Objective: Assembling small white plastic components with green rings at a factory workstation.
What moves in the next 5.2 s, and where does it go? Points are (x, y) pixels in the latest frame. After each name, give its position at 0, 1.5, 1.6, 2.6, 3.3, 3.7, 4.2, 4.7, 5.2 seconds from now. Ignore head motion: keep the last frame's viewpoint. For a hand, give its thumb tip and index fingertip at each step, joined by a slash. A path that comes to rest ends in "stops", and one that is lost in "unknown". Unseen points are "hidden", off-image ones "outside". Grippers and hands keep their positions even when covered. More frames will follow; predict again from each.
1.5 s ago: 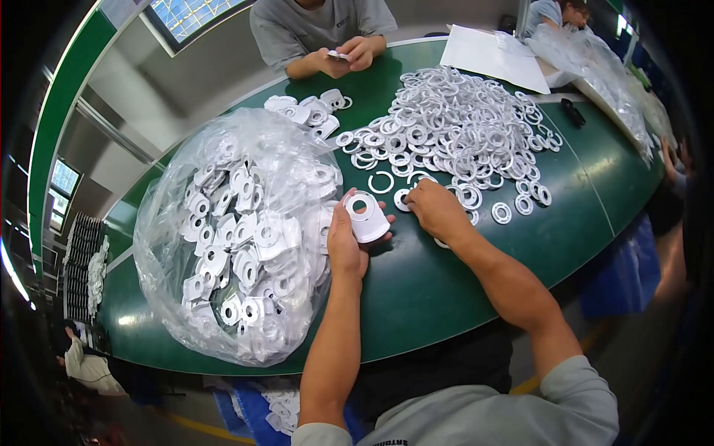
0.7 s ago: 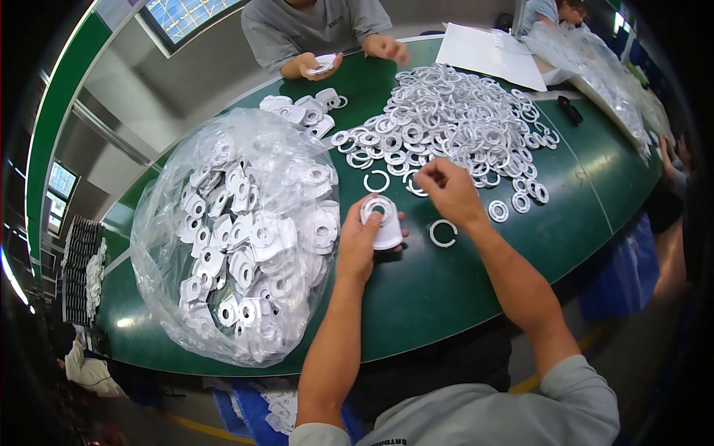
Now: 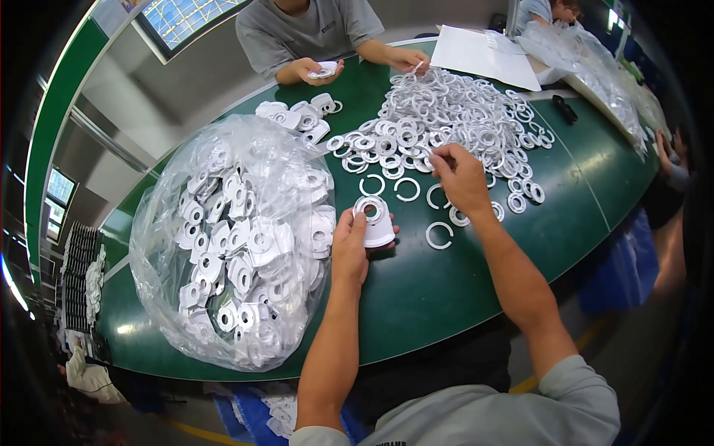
white plastic housing with round hole: (374, 221) (387, 227) (386, 227) (391, 223) (391, 232) (390, 228) (380, 238) (385, 237) (387, 247)
flat white plastic ring: (370, 210) (385, 214) (385, 214) (389, 211) (394, 222) (392, 217) (383, 229) (387, 237) (392, 246)
white C-shaped clip: (432, 154) (384, 207) (384, 207) (389, 205) (395, 217) (392, 212) (380, 220) hidden hidden
left hand: (359, 210)/(373, 207) (365, 211)/(385, 207) (365, 211)/(384, 207) (380, 216)/(383, 200) (379, 217)/(389, 204) (378, 214)/(385, 206) (372, 216)/(377, 214) (382, 226)/(381, 225) (383, 235)/(381, 233)
right hand: (438, 156)/(439, 155) (394, 214)/(398, 200) (394, 215)/(399, 200) (399, 220)/(399, 212) (407, 212)/(405, 218) (405, 214)/(404, 215) (390, 222)/(386, 207) (389, 219)/(400, 217) (401, 236)/(404, 234)

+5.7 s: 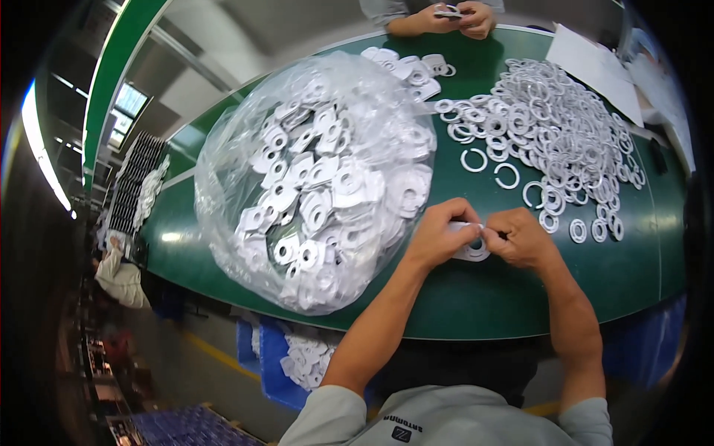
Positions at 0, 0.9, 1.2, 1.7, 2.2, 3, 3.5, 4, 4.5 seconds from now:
white plastic housing with round hole: hidden hidden hidden (442, 175) (454, 176) (487, 209) (479, 203) (461, 189) (470, 194)
flat white plastic ring: hidden hidden hidden (542, 221) (541, 220) (521, 179) (488, 187) (458, 177) (468, 180)
left hand: (474, 228)/(471, 224) (277, 216)/(271, 199) (276, 207)/(270, 190) (438, 174)/(431, 160) (438, 165)/(455, 152) (496, 219)/(487, 194) (482, 196)/(486, 183) (453, 175)/(463, 173) (463, 181)/(472, 179)
right hand: (483, 235)/(496, 239) (507, 183)/(508, 200) (529, 159)/(528, 171) (534, 215)/(535, 209) (535, 217)/(542, 213) (522, 199)/(527, 188) (507, 201)/(508, 192) (513, 201)/(516, 196) (510, 189)/(509, 185)

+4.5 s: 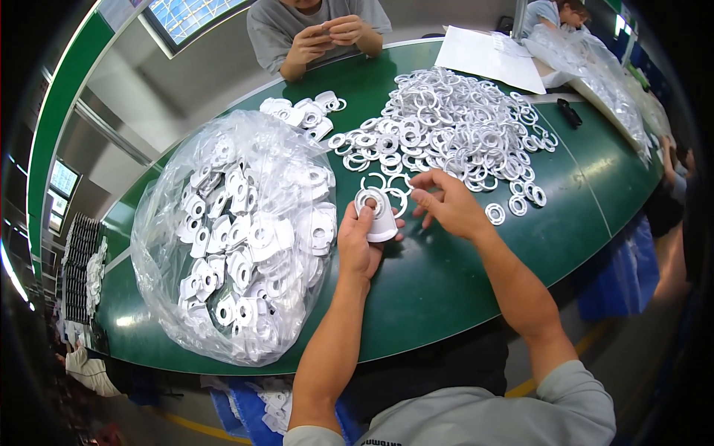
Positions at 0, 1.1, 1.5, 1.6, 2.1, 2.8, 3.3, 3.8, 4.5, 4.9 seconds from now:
white plastic housing with round hole: (377, 215) (403, 227) (404, 225) (405, 226) (400, 224) (380, 218) (381, 223) (403, 220) (399, 226) (402, 228)
flat white plastic ring: (371, 203) (402, 213) (405, 212) (406, 213) (399, 212) (379, 212) (381, 212) (401, 204) (399, 213) (402, 217)
white C-shaped clip: (417, 193) (413, 200) (406, 207) (405, 208) (397, 206) (382, 209) (383, 208) (403, 197) (398, 208) (401, 211)
left hand: (367, 206)/(376, 200) (396, 216)/(404, 205) (392, 212)/(405, 202) (395, 214)/(407, 204) (395, 219)/(400, 203) (373, 220)/(371, 197) (383, 217)/(382, 208) (388, 217)/(390, 207) (373, 206)/(401, 205) (389, 213)/(403, 208)
right hand: (414, 199)/(413, 196) (422, 188)/(422, 192) (416, 195)/(417, 200) (415, 198)/(417, 202) (405, 220)/(405, 202) (377, 228)/(385, 206) (378, 229)/(386, 205) (407, 204)/(411, 199) (411, 205)/(416, 207) (412, 208)/(419, 209)

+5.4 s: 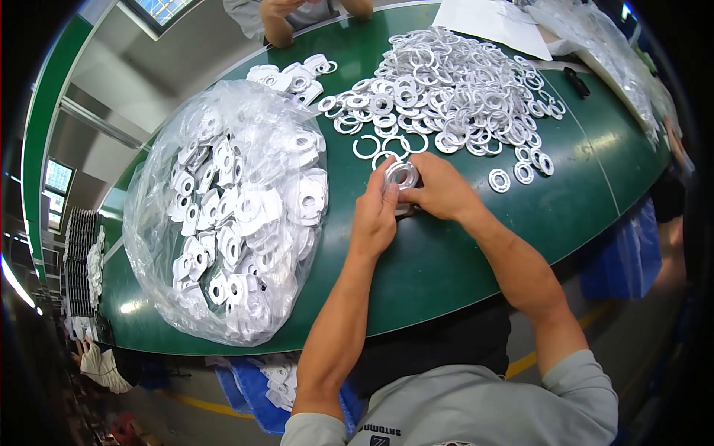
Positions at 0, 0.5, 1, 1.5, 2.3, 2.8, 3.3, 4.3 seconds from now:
white plastic housing with round hole: (400, 186) (390, 199) (386, 195) (367, 213) (325, 312) hidden hidden hidden
white plastic housing with round hole: hidden hidden hidden hidden hidden hidden (187, 234) (377, 192)
flat white plastic ring: (400, 177) (392, 187) (391, 183) (369, 228) (330, 308) hidden hidden hidden
left hand: (389, 183)/(390, 160) (376, 178)/(386, 169) (380, 184)/(384, 179) (358, 189)/(360, 187) (303, 292)/(307, 289) (224, 292)/(213, 278) (171, 246)/(174, 230) (366, 193)/(363, 172)
right hand: (394, 197)/(405, 177) (409, 179)/(406, 184) (401, 181)/(389, 162) (371, 184)/(378, 182) (419, 157)/(416, 162) (425, 135)/(431, 157) (484, 94)/(480, 109) (522, 99)/(526, 95)

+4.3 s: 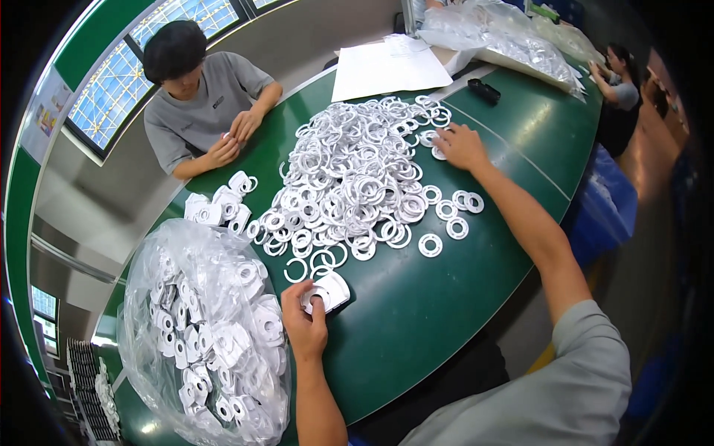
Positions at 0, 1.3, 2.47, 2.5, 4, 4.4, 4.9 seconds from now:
white plastic housing with round hole: (326, 294) (341, 299) (293, 294) (295, 293) (330, 295) (327, 291) (336, 289)
flat white plastic ring: (440, 152) (330, 282) (283, 287) (285, 287) (323, 283) (323, 283) (334, 284)
white C-shaped clip: hidden hidden (313, 245) (312, 247) (322, 277) (321, 278) (332, 279)
left hand: (317, 299)/(307, 281) (319, 284)/(314, 269) (282, 294)/(279, 280) (286, 294)/(283, 279) (310, 289)/(320, 274) (320, 292)/(316, 274) (329, 298)/(318, 269)
right hand: (437, 140)/(442, 131) (327, 270)/(333, 272) (314, 263)/(312, 258) (317, 268)/(314, 262) (335, 276)/(344, 273) (332, 295)/(337, 275) (337, 295)/(346, 278)

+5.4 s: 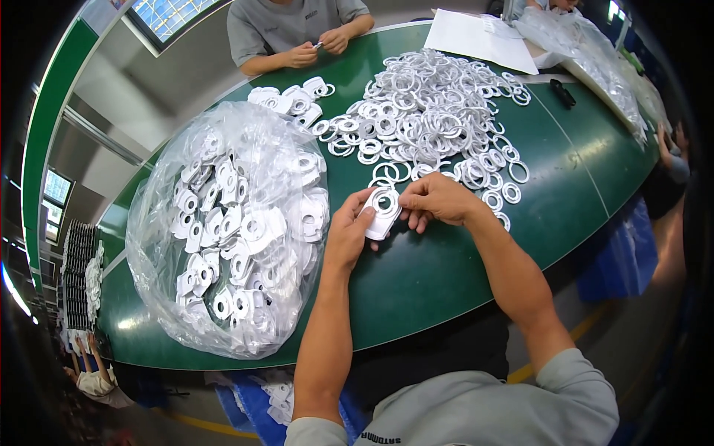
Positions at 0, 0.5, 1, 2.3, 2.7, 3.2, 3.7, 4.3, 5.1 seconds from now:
white plastic housing with round hole: (380, 213) (373, 209) (373, 217) (378, 248) (377, 234) (385, 262) (367, 284) hidden hidden
flat white plastic ring: (384, 203) (378, 199) (378, 207) hidden (382, 230) (376, 253) (370, 275) hidden hidden
white C-shaped clip: (385, 197) (379, 191) (374, 198) hidden (381, 219) (384, 248) hidden hidden hidden
left hand: (372, 207)/(376, 192) (376, 211)/(370, 194) (367, 202)/(370, 194) (384, 235)/(377, 234) (375, 218)/(374, 216) (388, 248)/(379, 251) (358, 267)/(362, 266) (244, 264)/(230, 247) (356, 186)/(353, 182)
right hand: (402, 199)/(401, 208) (394, 201)/(392, 202) (384, 200)/(383, 186) (391, 236)/(405, 234) (395, 219)/(402, 220) (401, 247)/(410, 244) (394, 204)/(405, 217) (403, 175)/(414, 194) (422, 183)/(428, 174)

